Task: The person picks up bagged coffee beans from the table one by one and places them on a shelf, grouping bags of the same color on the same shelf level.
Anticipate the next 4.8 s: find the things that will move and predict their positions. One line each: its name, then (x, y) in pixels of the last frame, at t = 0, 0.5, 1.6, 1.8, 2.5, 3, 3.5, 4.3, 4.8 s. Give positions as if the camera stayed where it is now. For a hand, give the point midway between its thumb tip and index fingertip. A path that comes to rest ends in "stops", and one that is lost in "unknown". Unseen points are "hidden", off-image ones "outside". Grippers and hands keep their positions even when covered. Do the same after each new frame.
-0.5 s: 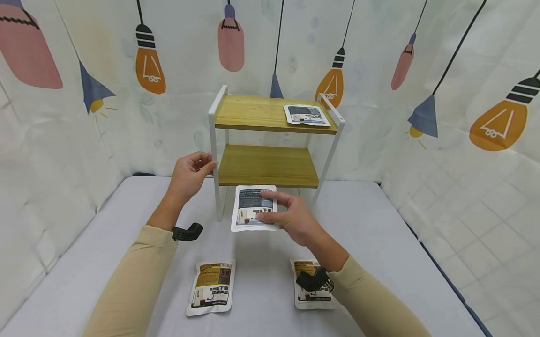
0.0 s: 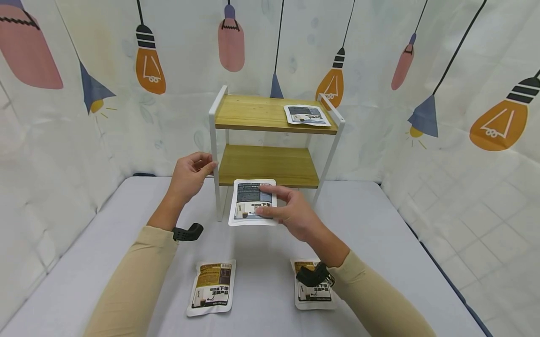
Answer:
white coffee bag with blue label: (254, 202) (252, 196) (252, 176) (251, 172) (250, 156) (248, 147) (248, 140) (247, 132) (247, 130)
right hand: (250, 201) (249, 194) (248, 174) (248, 170) (246, 152) (245, 141) (244, 135) stops

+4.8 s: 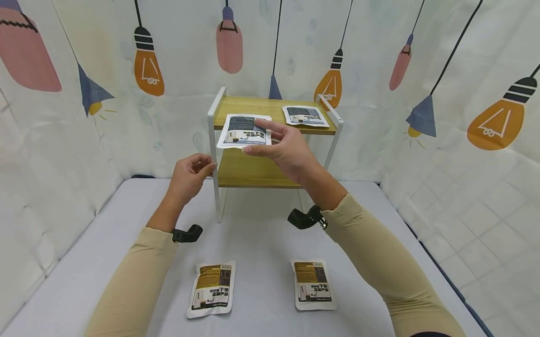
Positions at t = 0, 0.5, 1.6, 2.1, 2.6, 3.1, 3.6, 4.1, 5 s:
white coffee bag with blue label: (246, 131) (244, 127) (246, 118) (246, 117) (247, 116) stops
right hand: (241, 133) (239, 130) (239, 123) (239, 120) (242, 121) (241, 121) (242, 119) (241, 119) (248, 120)

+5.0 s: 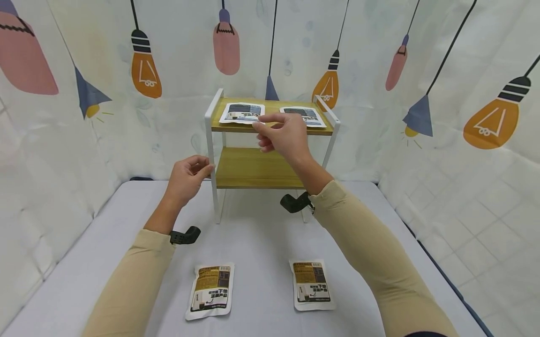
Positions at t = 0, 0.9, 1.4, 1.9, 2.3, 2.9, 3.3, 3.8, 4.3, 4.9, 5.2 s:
right hand: (245, 121) (269, 160) (285, 182) (294, 208) (298, 226) (300, 249) (302, 265) (302, 275) (300, 281) stops

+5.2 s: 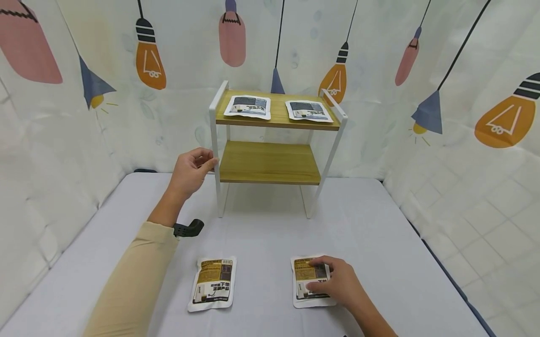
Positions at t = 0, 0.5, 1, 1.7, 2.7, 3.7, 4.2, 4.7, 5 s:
white coffee bag with yellow-brown label: (312, 281) (311, 280) (307, 279) (300, 261) (298, 233) (300, 207) (299, 199) (299, 194) (299, 191)
right hand: (300, 280) (301, 280) (299, 278) (294, 258) (292, 231) (295, 204) (294, 196) (295, 192) (294, 191)

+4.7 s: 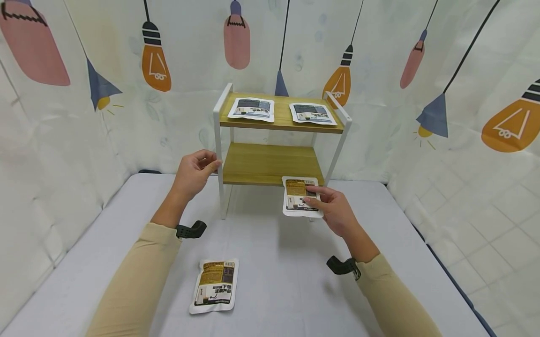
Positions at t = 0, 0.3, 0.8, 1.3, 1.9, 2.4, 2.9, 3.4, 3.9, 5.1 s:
white coffee bag with yellow-brown label: (302, 197) (302, 194) (302, 190) (302, 189) (302, 186) (301, 184) (301, 181) (300, 177) (300, 174) (299, 169)
right hand: (298, 195) (297, 193) (297, 195) (297, 196) (297, 193) (297, 190) (297, 188) (297, 187) (296, 183) (295, 178)

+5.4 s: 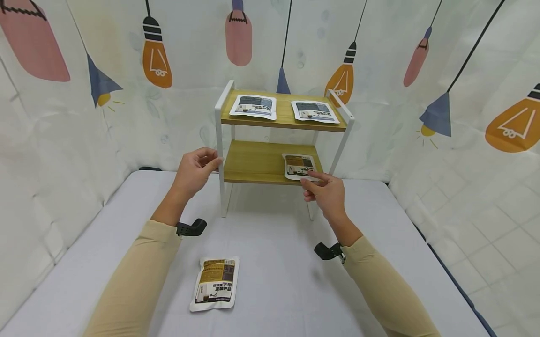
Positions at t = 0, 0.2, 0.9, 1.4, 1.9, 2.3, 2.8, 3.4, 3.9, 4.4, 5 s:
right hand: (296, 176) (296, 176) (298, 178) (299, 186) (293, 200) (287, 213) (270, 237) (253, 258) (236, 266) (225, 272) (216, 277)

